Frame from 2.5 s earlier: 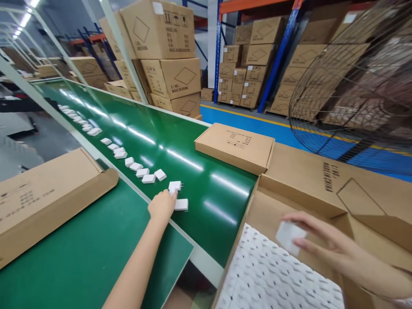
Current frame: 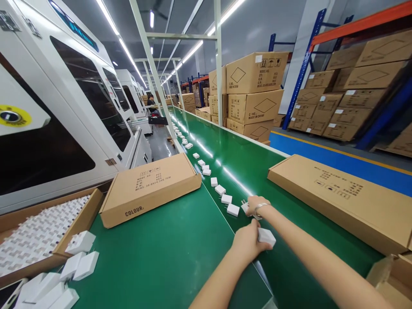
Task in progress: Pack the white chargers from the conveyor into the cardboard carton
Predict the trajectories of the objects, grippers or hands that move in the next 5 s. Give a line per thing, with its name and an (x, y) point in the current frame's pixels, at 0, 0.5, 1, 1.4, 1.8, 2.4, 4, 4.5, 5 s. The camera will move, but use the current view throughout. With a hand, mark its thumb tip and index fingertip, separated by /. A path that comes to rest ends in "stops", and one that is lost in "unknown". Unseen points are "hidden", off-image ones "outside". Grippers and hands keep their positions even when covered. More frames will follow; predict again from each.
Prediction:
bunch of four white chargers: (261, 227) (273, 241) (268, 247) (313, 274) outside outside hidden hidden hidden
bunch of four white chargers: hidden hidden hidden hidden (234, 209) (234, 209) (251, 232) (274, 259) (253, 236)
left hand: (272, 252)/(260, 230) (264, 254)/(264, 221) (248, 231)/(253, 230) (249, 235)/(252, 243) (253, 229)/(255, 237) (248, 236)/(253, 223) (248, 238)/(252, 233) (269, 271)/(267, 251) unknown
right hand: (246, 208)/(249, 206) (280, 256)/(271, 235) (260, 253)/(258, 237) (304, 240)/(292, 248) outside outside unknown

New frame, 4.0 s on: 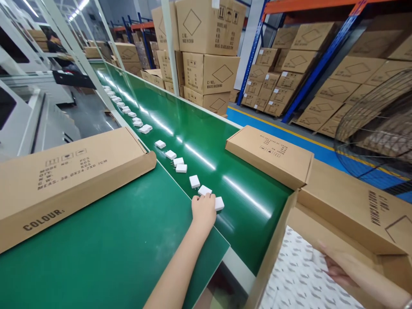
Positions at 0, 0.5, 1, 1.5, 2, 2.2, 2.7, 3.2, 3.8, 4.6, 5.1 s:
bunch of four white chargers: (212, 200) (231, 216) (215, 202) (231, 204) (228, 206) (223, 207) (246, 218) (321, 289) (325, 300) (378, 274) (403, 301)
left hand: (210, 207)/(213, 202) (228, 228)/(226, 213) unknown

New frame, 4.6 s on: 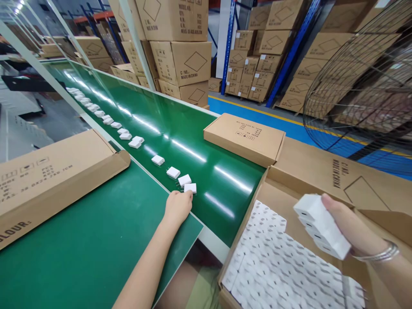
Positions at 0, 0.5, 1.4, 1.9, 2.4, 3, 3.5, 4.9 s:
bunch of four white chargers: (321, 226) (340, 243) (313, 233) hidden hidden hidden hidden hidden
pair of white chargers: (187, 185) (187, 185) (187, 185) (210, 196) (205, 191) (250, 239) (246, 259) hidden
pair of white chargers: (165, 167) (165, 167) (165, 167) (165, 167) (165, 167) (165, 167) (165, 167) (189, 183)
left hand: (187, 197)/(189, 201) (187, 196)/(189, 201) (186, 197)/(189, 202) (199, 202)/(201, 200) (206, 198)/(204, 192) (250, 245)/(249, 226) (256, 266)/(254, 231) (197, 186)/(200, 188)
right hand: (314, 194)/(309, 214) (333, 207)/(322, 229) (304, 219)/(310, 225) unknown

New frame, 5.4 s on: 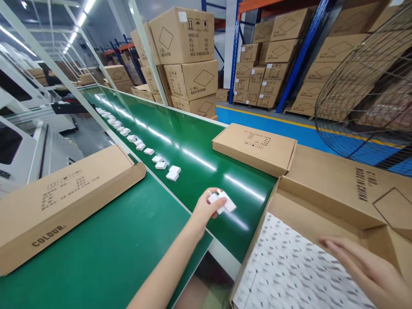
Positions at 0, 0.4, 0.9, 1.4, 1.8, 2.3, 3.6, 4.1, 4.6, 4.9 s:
pair of white chargers: (222, 202) (237, 234) (230, 237) (231, 246) (239, 238) (274, 215) hidden hidden hidden hidden
bunch of white chargers: (173, 173) (173, 173) (173, 173) (173, 173) (173, 173) (173, 173) (173, 173) (164, 204) (167, 193) (153, 186)
left hand: (227, 199)/(222, 194) (229, 216)/(234, 229) (227, 219)/(240, 233) (248, 258)/(232, 227) (248, 270)/(231, 217) (210, 216)/(214, 216) (173, 199)/(181, 201) stops

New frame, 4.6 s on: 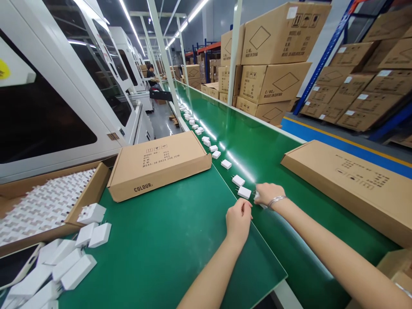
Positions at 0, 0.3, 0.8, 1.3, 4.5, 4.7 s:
bunch of white chargers: (260, 199) (246, 185) (290, 212) (315, 231) hidden hidden
left hand: (244, 204)/(252, 209) (244, 203)/(249, 209) (247, 203)/(251, 209) (248, 204)/(252, 210) (285, 261)/(287, 261) (283, 259)/(287, 261)
right hand: (251, 195)/(254, 191) (236, 191)/(238, 187) (256, 209)/(258, 200) (258, 218)/(256, 204) (252, 198)/(256, 195) (239, 192)/(242, 188)

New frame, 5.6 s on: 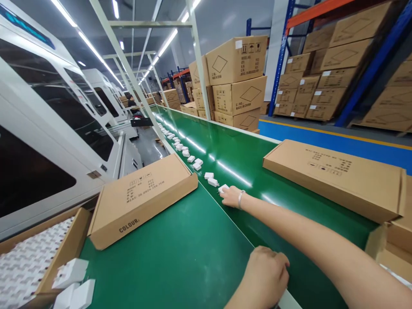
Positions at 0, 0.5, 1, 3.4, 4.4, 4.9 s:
bunch of white chargers: (224, 191) (260, 210) (259, 217) hidden hidden hidden
white USB charger: hidden (228, 194) (228, 194) (228, 194) (257, 221) (250, 196)
left hand: (282, 269)/(289, 268) (282, 266)/(288, 267) (281, 263)/(287, 265) (281, 259)/(280, 272) (279, 261)/(278, 270) (281, 263)/(278, 270)
right hand: (223, 205)/(223, 203) (256, 215)/(255, 204) (253, 219)/(253, 211) outside (250, 224)/(254, 219) (248, 197)/(249, 194)

